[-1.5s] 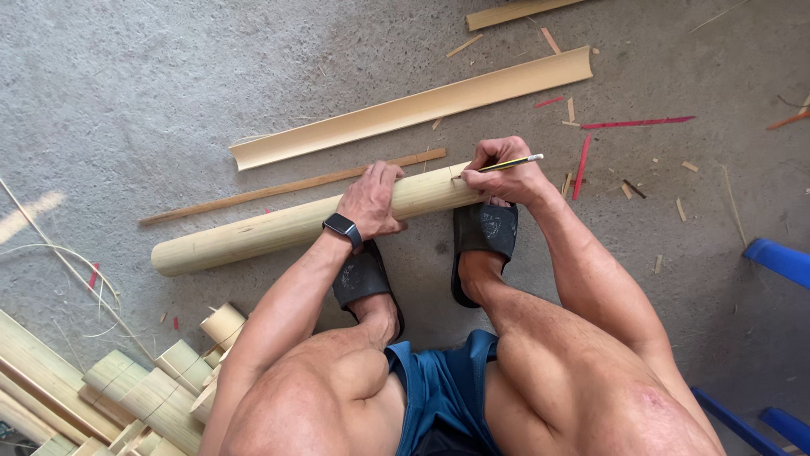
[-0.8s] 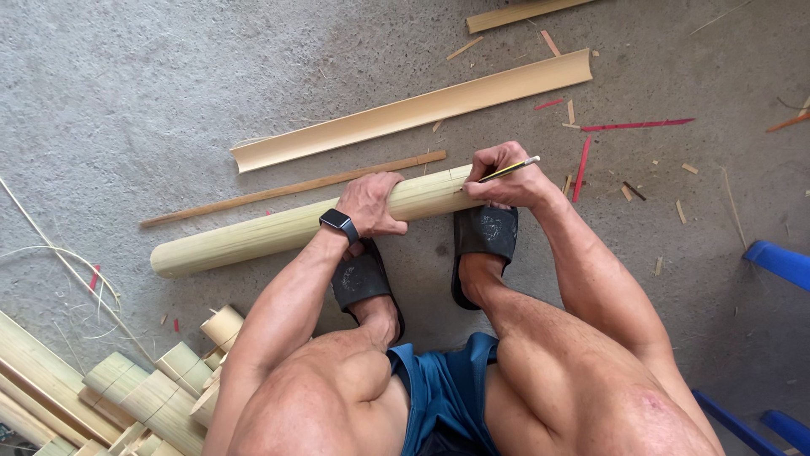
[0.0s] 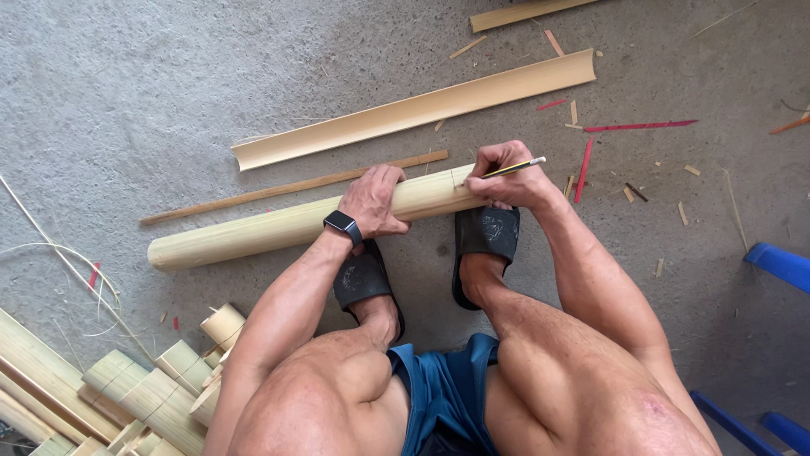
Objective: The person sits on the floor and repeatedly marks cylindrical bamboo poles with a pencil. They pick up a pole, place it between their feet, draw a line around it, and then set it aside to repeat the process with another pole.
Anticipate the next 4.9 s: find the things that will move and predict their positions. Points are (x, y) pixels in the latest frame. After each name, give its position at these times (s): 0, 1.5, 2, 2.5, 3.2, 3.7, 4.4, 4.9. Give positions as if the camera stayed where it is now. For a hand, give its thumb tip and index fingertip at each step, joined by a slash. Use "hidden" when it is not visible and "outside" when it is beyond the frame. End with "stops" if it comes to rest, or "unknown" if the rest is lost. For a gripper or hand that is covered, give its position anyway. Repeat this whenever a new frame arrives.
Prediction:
yellow and black pencil: (505, 171) (509, 172) (483, 219) (497, 209) (575, 196) (563, 192) (416, 161) (466, 151)
pale bamboo pole: (316, 219) (68, 407) outside outside hidden hidden outside outside
pale greenish bamboo pole: hidden outside outside outside outside outside (437, 218) (425, 211)
thin brown measuring stick: (295, 187) (295, 187) (295, 187) (295, 187) (295, 187) (295, 187) (289, 199) (321, 186)
left hand: (406, 224)/(399, 179) (282, 250)/(250, 185) outside outside outside (408, 131)/(406, 102) (270, 262)/(264, 224) (249, 217)/(237, 207)
right hand: (469, 182)/(478, 183) (474, 156)/(484, 161) (445, 212)/(457, 219) (461, 196)/(464, 208) (559, 185)/(552, 196) (551, 185)/(542, 196) (424, 179)/(422, 156) (488, 162)/(458, 148)

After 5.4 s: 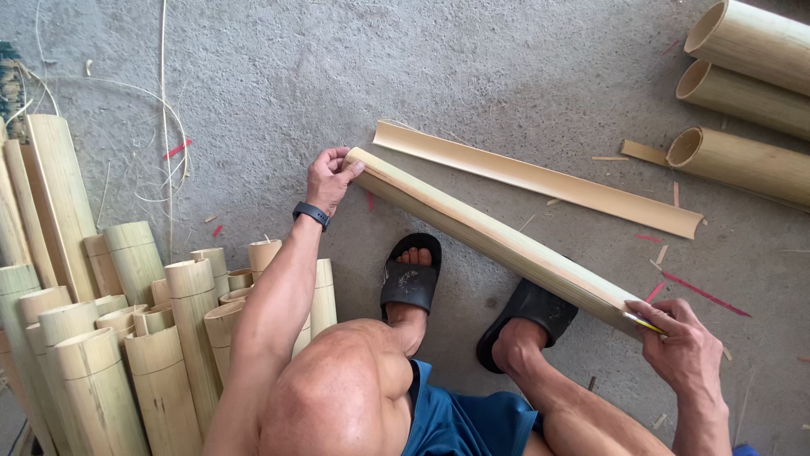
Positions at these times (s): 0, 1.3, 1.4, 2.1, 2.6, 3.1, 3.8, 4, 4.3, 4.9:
yellow and black pencil: (645, 324) (672, 313) (683, 328) (666, 300) (659, 286) (606, 262) (614, 270) (604, 264) (603, 260) (607, 254)
pale greenish bamboo pole: (496, 246) (508, 243) (512, 241) (470, 212) (442, 201) (442, 201) (445, 201) (454, 194) (446, 201) (443, 208)
thin brown measuring stick: (494, 238) (504, 237) (507, 236) (453, 214) (422, 204) (420, 202) (432, 191) (446, 172) stops
left hand: (361, 166)/(349, 150) (356, 156)/(346, 152) (357, 155)/(347, 151) (313, 141)/(296, 132) (469, 240)/(495, 209) (467, 240)/(496, 208) (500, 230)/(499, 219) (503, 201)/(507, 185) (486, 249)/(505, 216) (486, 252)/(504, 215)
right hand: (647, 326)/(631, 304) (647, 313)/(657, 304) (658, 323)/(668, 314) (617, 284)/(622, 281) (649, 258)/(616, 256) (572, 251)/(578, 256) (576, 255)/(583, 260) (572, 251)/(578, 254) stops

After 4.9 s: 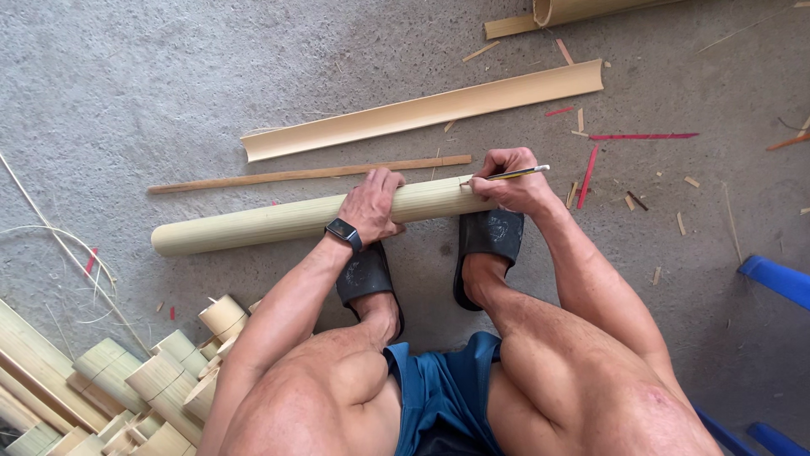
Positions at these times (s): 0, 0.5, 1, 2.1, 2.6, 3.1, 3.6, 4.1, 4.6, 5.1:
yellow and black pencil: (506, 175) (506, 174) (508, 176) (507, 175) (508, 175) (512, 172) (489, 213) (487, 218) (522, 199) (579, 217)
pale greenish bamboo pole: (319, 217) (319, 216) (318, 218) (315, 220) (318, 218) (313, 219) outside outside outside hidden
yellowish bamboo pole: (589, 8) (589, 8) (589, 8) (589, 8) (589, 8) (589, 8) (589, 8) (589, 8) (589, 8) outside
left hand: (401, 225)/(398, 181) (402, 221)/(396, 182) (401, 221)/(396, 185) (404, 223)/(401, 184) (410, 229)/(403, 179) (409, 229)/(409, 176) (142, 364)/(53, 336) outside (209, 371)/(159, 372) (540, 80)/outside
right hand: (476, 185)/(481, 184) (475, 184)/(480, 185) (475, 190)/(481, 189) (477, 188)/(481, 188) (476, 186)/(480, 185) (475, 175)/(482, 176) (457, 208)/(464, 212) (455, 217)/(464, 223) (507, 173)/(484, 192) (563, 204)/(544, 221)

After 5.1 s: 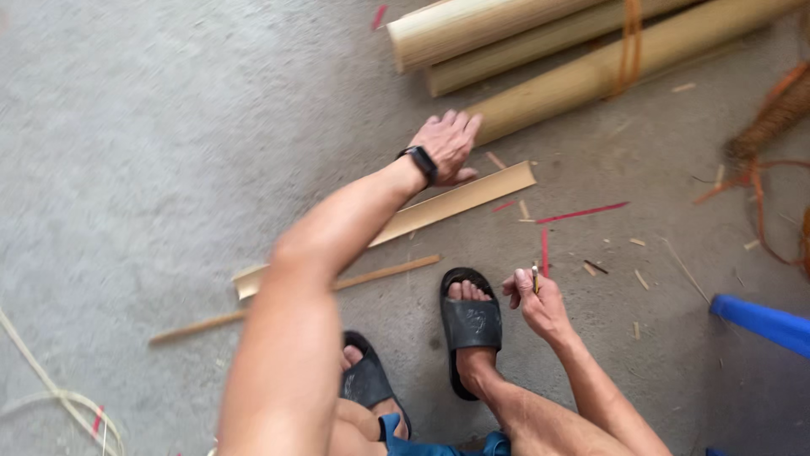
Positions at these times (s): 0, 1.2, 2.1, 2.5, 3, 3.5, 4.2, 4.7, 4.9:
yellow and black pencil: (535, 281) (392, 260) (488, 270) (526, 302) (486, 292) (440, 287) (437, 290) (447, 296) (510, 267)
yellowish bamboo pole: (626, 66) (421, 334) (394, 330) (374, 370) (388, 355) (408, 329) (410, 325) (400, 334) (312, 346)
thin brown measuring stick: (339, 285) (295, 300) (361, 295) (376, 300) (394, 296) (393, 286) (390, 289) (386, 303) (306, 322)
left hand: (473, 175)/(471, 115) (272, 348)/(247, 317) (238, 329)/(222, 320) (233, 322)/(213, 318) (223, 324)/(220, 325) (219, 322)/(214, 325) (222, 323)/(206, 326) (371, 313)/(382, 276) (305, 340)/(312, 299)
right hand: (518, 272)/(508, 288) (406, 279)/(401, 257) (481, 280)/(480, 265) (514, 295)/(509, 285) (487, 287)/(473, 279) (442, 291)/(436, 281) (442, 293)/(435, 282) (453, 290)/(445, 280) (491, 249)/(464, 273)

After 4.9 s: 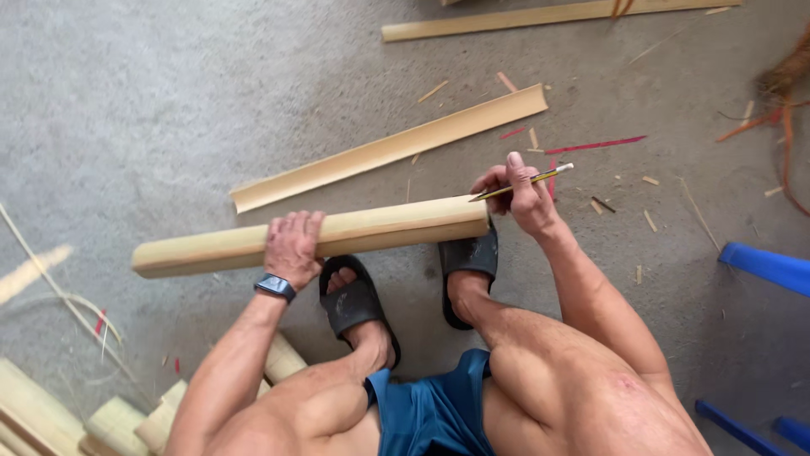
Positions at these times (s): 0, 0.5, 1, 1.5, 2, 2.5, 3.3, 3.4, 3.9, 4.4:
yellow and black pencil: (521, 182) (470, 196) (473, 194) (471, 200) (471, 199) (469, 193) stops
yellowish bamboo pole: (314, 237) (305, 242) (304, 242) (297, 244) (303, 253) stops
thin brown measuring stick: (314, 242) (302, 246) (299, 246) (277, 211) (281, 201) stops
left hand: (312, 258)/(319, 216) (305, 264)/(306, 222) (306, 262)/(307, 219) (357, 226)/(343, 209) (374, 257)/(371, 213) (378, 256)/(371, 214) (385, 247)/(375, 209) stops
right hand: (503, 163)/(473, 189) (440, 205)/(447, 206) (443, 206)/(450, 208) (441, 204)/(448, 204) (442, 213)/(449, 213) (442, 210)/(448, 210) stops

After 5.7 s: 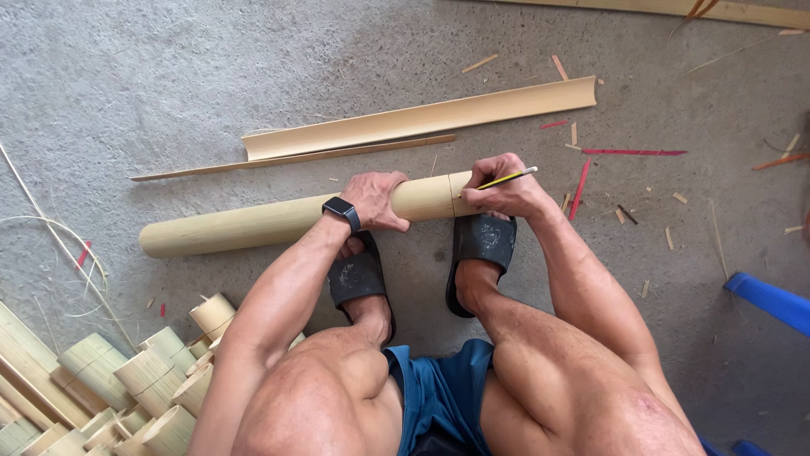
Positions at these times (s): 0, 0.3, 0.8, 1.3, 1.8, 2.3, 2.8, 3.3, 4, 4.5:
yellow and black pencil: (500, 181) (523, 178) (492, 209) (500, 193) (521, 110) (468, 149) (453, 167) (524, 218) (581, 189) (530, 179)
yellowish bamboo pole: (311, 217) (306, 223) outside outside hidden hidden hidden outside stops
thin brown measuring stick: (294, 160) (294, 160) (294, 160) (294, 160) (294, 160) (304, 160) (309, 175) (380, 206) (392, 202) (340, 197)
split half-round bamboo piece: (420, 119) (420, 119) (420, 119) (420, 119) (448, 124) (401, 187) (378, 208) (384, 211) (396, 206) (345, 200)
left hand: (404, 223)/(402, 182) (390, 234)/(396, 179) (61, 406)/outside outside (361, 141)/(358, 105) (347, 203)/(371, 188) (268, 212)/(239, 210) (239, 205)/(225, 198) (237, 194)/(224, 196) (435, 196)/(414, 197)
right hand: (467, 192)/(474, 193) (488, 177)/(496, 182) (462, 204)/(470, 210) (471, 178)/(465, 200) (530, 122)/(535, 93) (454, 178)/(462, 144) (474, 168)/(466, 161) (517, 223)/(507, 206) (553, 198)/(558, 203) (500, 185)/(513, 194)

